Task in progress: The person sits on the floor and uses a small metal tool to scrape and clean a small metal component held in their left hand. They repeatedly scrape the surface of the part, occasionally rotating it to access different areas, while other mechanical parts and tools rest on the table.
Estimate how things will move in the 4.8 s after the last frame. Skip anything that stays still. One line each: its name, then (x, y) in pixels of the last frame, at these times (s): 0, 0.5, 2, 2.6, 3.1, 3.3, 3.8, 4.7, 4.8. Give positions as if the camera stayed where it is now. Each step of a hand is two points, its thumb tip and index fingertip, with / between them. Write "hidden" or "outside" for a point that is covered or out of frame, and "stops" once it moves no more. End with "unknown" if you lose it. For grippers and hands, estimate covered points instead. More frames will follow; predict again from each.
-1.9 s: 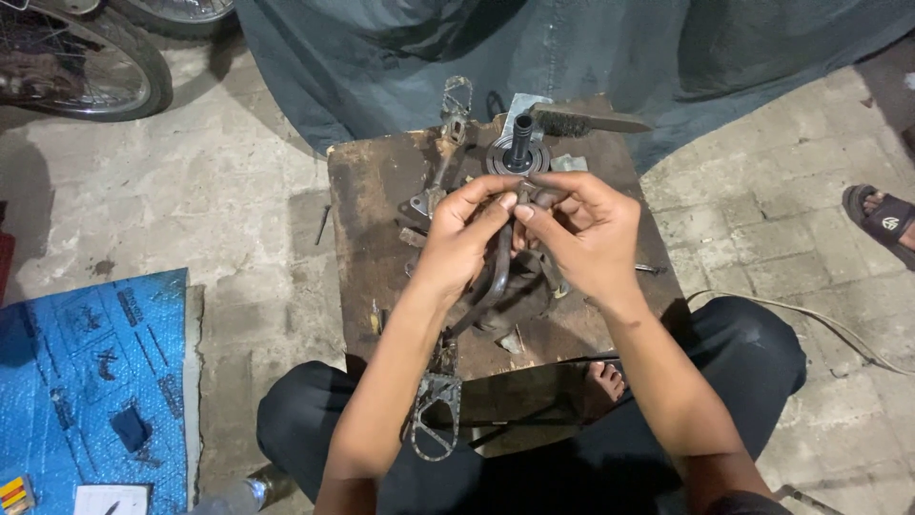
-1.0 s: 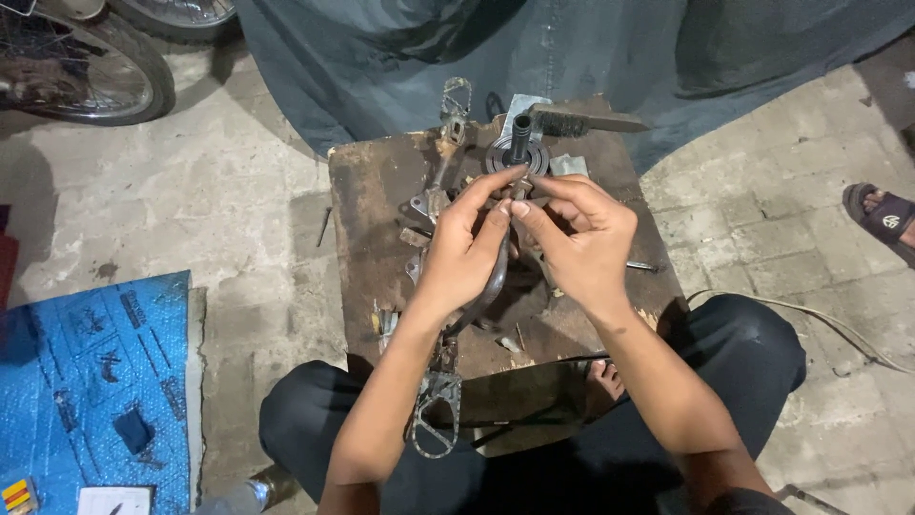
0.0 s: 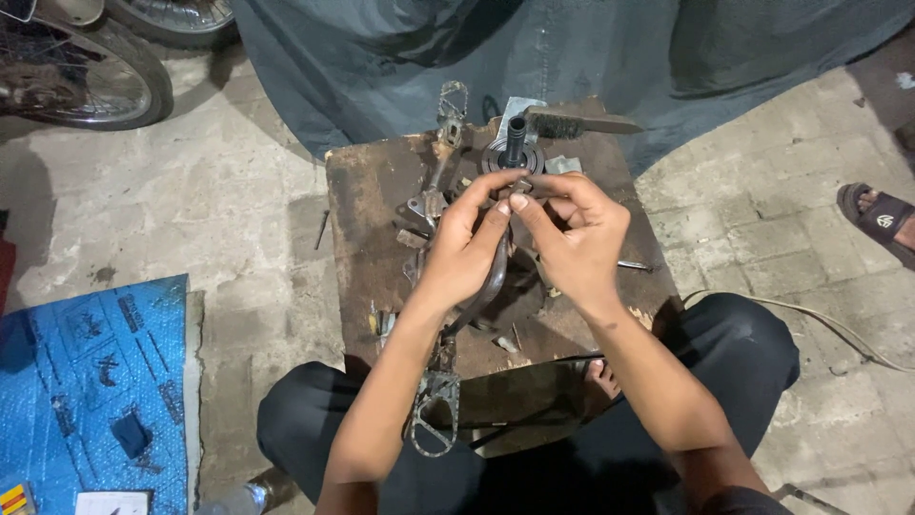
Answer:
left hand: (502, 198)/(523, 169) (497, 201)/(517, 177) (497, 201)/(514, 179) (502, 208)/(518, 184) (508, 208)/(525, 178) (494, 202)/(509, 180) (503, 202)/(517, 175) (498, 206)/(514, 184) (500, 206)/(515, 183)

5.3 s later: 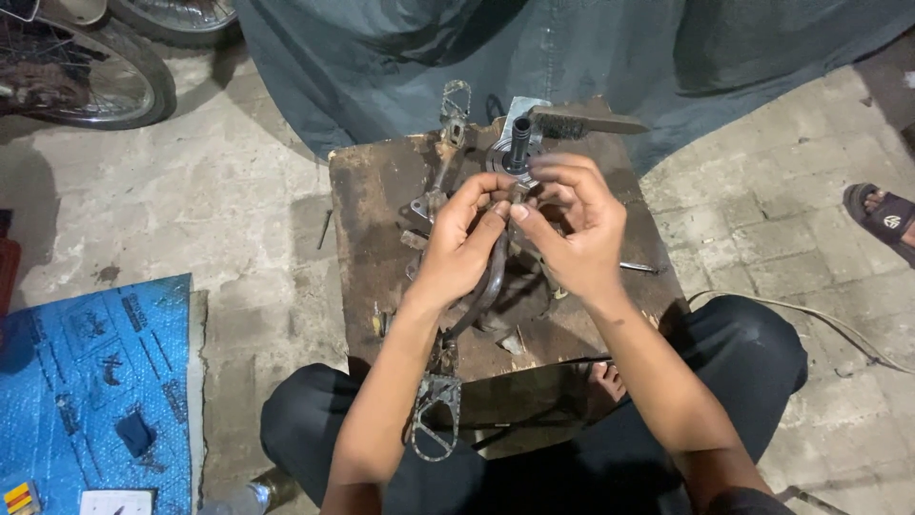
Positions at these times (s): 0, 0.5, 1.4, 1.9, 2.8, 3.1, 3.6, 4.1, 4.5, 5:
right hand: (507, 201)/(531, 171) (512, 201)/(530, 178) (513, 202)/(526, 170) (515, 204)/(526, 165) (511, 202)/(519, 172) (511, 204)/(518, 172) (505, 202)/(513, 171) (508, 210)/(515, 184) stops

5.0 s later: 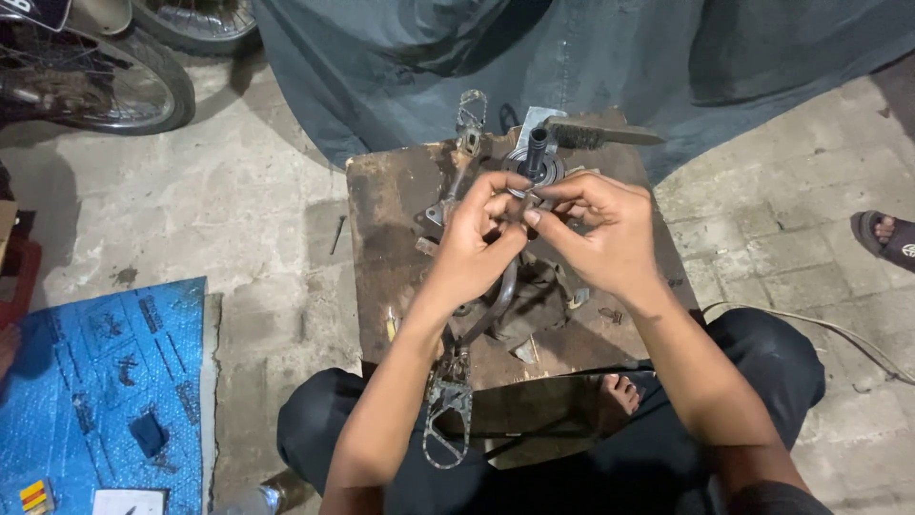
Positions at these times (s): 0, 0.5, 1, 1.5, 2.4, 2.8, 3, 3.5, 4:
left hand: (517, 229)/(523, 187) (516, 232)/(521, 175) (518, 224)/(510, 169) (520, 218)/(528, 190) (516, 222)/(530, 190) (519, 227)/(530, 187) (519, 224)/(525, 173) (521, 229)/(532, 188) (520, 226)/(532, 188)

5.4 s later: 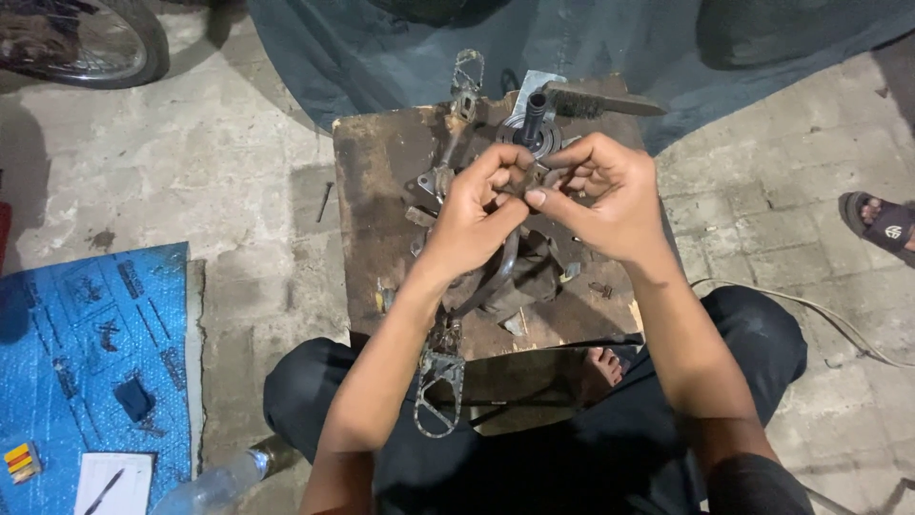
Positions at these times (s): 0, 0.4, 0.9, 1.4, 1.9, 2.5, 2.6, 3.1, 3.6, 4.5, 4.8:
curved metal lever: (509, 255) (513, 254) (508, 253) (512, 252) (499, 250) (492, 248) (496, 243) (490, 238) (491, 240) (486, 244) (484, 245)
small thin metal tool: (536, 166) (543, 166) (538, 165) (538, 166) (529, 167) (520, 161) (516, 157) (510, 154) (520, 153) stops
left hand: (525, 196)/(534, 161) (526, 197)/(535, 161) (516, 195)/(531, 161) (526, 194)/(536, 156) (509, 193)/(526, 159) (508, 185)/(517, 157) (510, 189)/(519, 151) (505, 188)/(515, 145) (507, 185)/(518, 149) (500, 183)/(508, 155) (499, 187)/(507, 158)
right hand: (529, 196)/(545, 159) (534, 186)/(551, 160) (529, 191)/(545, 160) (540, 180)/(554, 157) (528, 185)/(541, 160) (517, 181)/(531, 154) (522, 170)/(534, 150) (514, 170)/(526, 148) (519, 175)/(531, 145) (508, 177)/(522, 148) (508, 179)/(519, 151)

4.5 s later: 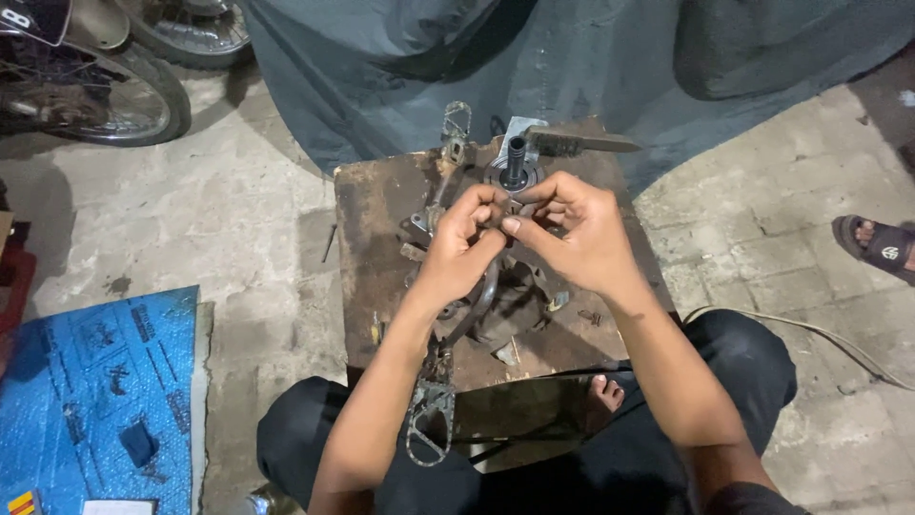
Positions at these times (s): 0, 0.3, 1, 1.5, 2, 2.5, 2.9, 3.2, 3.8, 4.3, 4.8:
left hand: (500, 225)/(506, 200) (499, 229)/(506, 202) (504, 231)/(511, 193) (512, 230)/(519, 192) stops
right hand: (507, 220)/(519, 193) (507, 222)/(516, 196) (515, 214)/(524, 195) (516, 220)/(527, 207) (515, 225)/(528, 206) (515, 223)/(524, 206) (517, 219)/(528, 203) (515, 221)/(527, 212) (517, 224)/(530, 210) stops

